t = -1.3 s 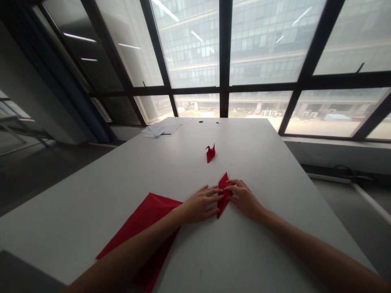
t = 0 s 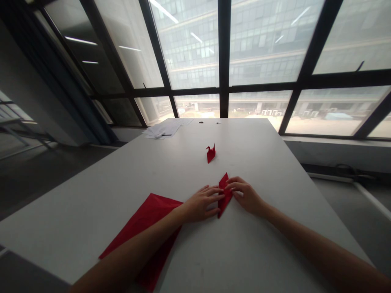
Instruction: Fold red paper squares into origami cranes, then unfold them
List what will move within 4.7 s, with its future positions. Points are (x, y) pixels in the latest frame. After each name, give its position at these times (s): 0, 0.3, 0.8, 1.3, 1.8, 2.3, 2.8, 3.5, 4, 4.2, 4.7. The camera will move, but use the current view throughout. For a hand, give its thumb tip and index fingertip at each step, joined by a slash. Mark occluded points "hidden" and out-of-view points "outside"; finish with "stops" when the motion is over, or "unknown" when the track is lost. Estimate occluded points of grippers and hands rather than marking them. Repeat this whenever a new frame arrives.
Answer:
red origami paper crane: (224, 194) (225, 193) (225, 194) (224, 194) (224, 193) (224, 193) (224, 193) (231, 184) (230, 183) (230, 184) (229, 187)
left hand: (219, 211)/(228, 197) (219, 211)/(228, 198) (218, 212)/(228, 198) (219, 212)/(228, 197) (220, 211)/(229, 196) (220, 212)/(230, 202) (220, 214)/(229, 201) (219, 221)/(232, 202) (220, 218)/(231, 202) (221, 216)/(231, 203) (222, 212)/(229, 198)
right hand: (235, 191)/(227, 191) (237, 191)/(230, 189) (236, 195)/(228, 187) (232, 193)/(225, 195) (230, 192)/(226, 192) (230, 192)/(223, 188) (228, 208)/(219, 190) (231, 194)/(226, 180) (235, 186)/(232, 173) (231, 193)/(224, 181) (243, 172)/(237, 174)

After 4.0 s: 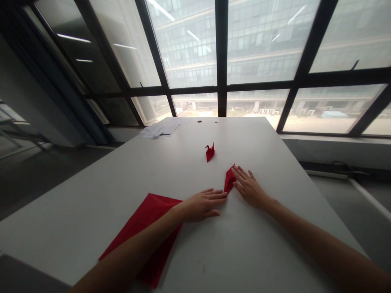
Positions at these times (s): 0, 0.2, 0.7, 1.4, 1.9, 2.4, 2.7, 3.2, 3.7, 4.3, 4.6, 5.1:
red origami paper crane: (230, 181) (229, 182) (229, 185) (226, 179) (217, 184) (218, 186) (220, 186) (225, 180) stops
left hand: (220, 216)/(231, 200) (221, 214)/(231, 201) (222, 210)/(229, 196) (219, 188)/(218, 181) (219, 187)/(219, 191) (219, 189)/(219, 193) (221, 190)/(220, 194) (222, 191)/(219, 183) (221, 190)/(219, 179) (221, 190)/(219, 184) (221, 190)/(218, 189) (218, 188)/(218, 189)
right hand: (234, 184)/(231, 171) (230, 191)/(224, 180) (242, 170)/(237, 173) (229, 182)/(229, 178) (219, 186)/(220, 187) (222, 183)/(220, 191) (220, 187)/(217, 188) (224, 181)/(222, 183) (224, 180)/(222, 183) (223, 181)/(220, 183) (222, 182)/(221, 186) (221, 182)/(222, 187)

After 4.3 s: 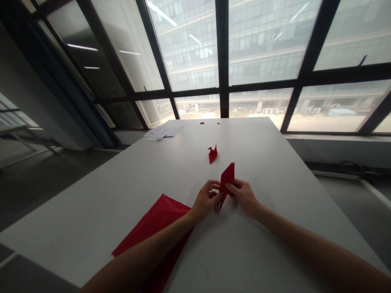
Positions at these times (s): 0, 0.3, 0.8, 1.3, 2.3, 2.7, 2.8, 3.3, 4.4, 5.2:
red origami paper crane: (227, 182) (226, 182) (226, 183) (227, 181) (222, 189) (223, 190) (223, 190) (224, 187) (227, 196) (218, 184)
left hand: (224, 192)/(222, 186) (224, 192)/(222, 191) (221, 190)/(221, 191) (219, 193)/(223, 186) (219, 190)/(217, 184) (220, 191)/(215, 184) (221, 191)/(217, 189) (220, 189)/(218, 184) (227, 196)/(222, 200) (220, 189)/(218, 187)
right hand: (226, 183)/(224, 185) (225, 184)/(224, 188) (224, 184)/(225, 189) (227, 181)/(227, 186) (223, 195)/(220, 197) (222, 197)/(219, 199) (222, 197)/(220, 199) (220, 191)/(218, 193) (225, 184)/(227, 189) (220, 190)/(221, 194)

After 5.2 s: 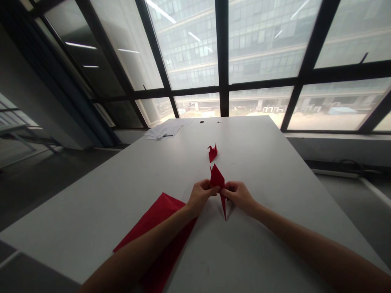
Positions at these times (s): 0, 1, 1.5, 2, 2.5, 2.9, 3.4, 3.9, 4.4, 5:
left hand: (220, 187)/(218, 185) (216, 184)/(215, 181) (220, 187)/(219, 186) (220, 192)/(222, 190) (222, 197)/(224, 194) (222, 190)/(222, 190) (223, 191)/(223, 193) (223, 193)/(223, 196) stops
right hand: (220, 189)/(221, 193) (218, 195)/(219, 192) (224, 188)/(224, 189) (225, 183)/(229, 170) (225, 182)/(226, 174) (226, 181)/(222, 189) (228, 179)/(225, 179) (228, 180)/(227, 184) stops

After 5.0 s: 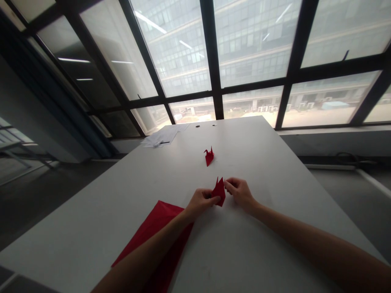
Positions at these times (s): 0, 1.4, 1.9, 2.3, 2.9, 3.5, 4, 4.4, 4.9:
red origami paper crane: (219, 192) (217, 196) (216, 197) (218, 197) (220, 200) (221, 198) (223, 199) (223, 196) (223, 192)
left hand: (221, 198)/(220, 202) (218, 191)/(218, 196) (216, 188)/(217, 195) (216, 188)/(215, 193) (215, 189)/(214, 194) (214, 188)/(215, 188) (216, 192)/(214, 190) (216, 192)/(214, 189) (216, 192)/(215, 192)
right hand: (224, 182)/(224, 188) (219, 189)/(223, 195) (217, 191)/(220, 196) (218, 191)/(220, 197) (217, 195)/(219, 199) (218, 193)/(218, 197) (218, 194)/(218, 196) (218, 195)/(218, 195) (219, 192)/(221, 193)

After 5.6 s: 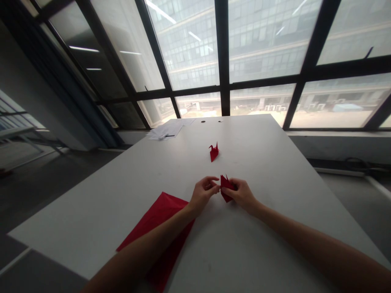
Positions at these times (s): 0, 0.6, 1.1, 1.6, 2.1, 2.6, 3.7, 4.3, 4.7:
red origami paper crane: (227, 189) (226, 188) (224, 188) (220, 184) (220, 181) (220, 181) (222, 177) (222, 179) (221, 183)
right hand: (222, 188)/(225, 190) (223, 187)/(224, 189) (222, 187)/(223, 189) (223, 186)/(222, 186) (226, 183)/(222, 183) stops

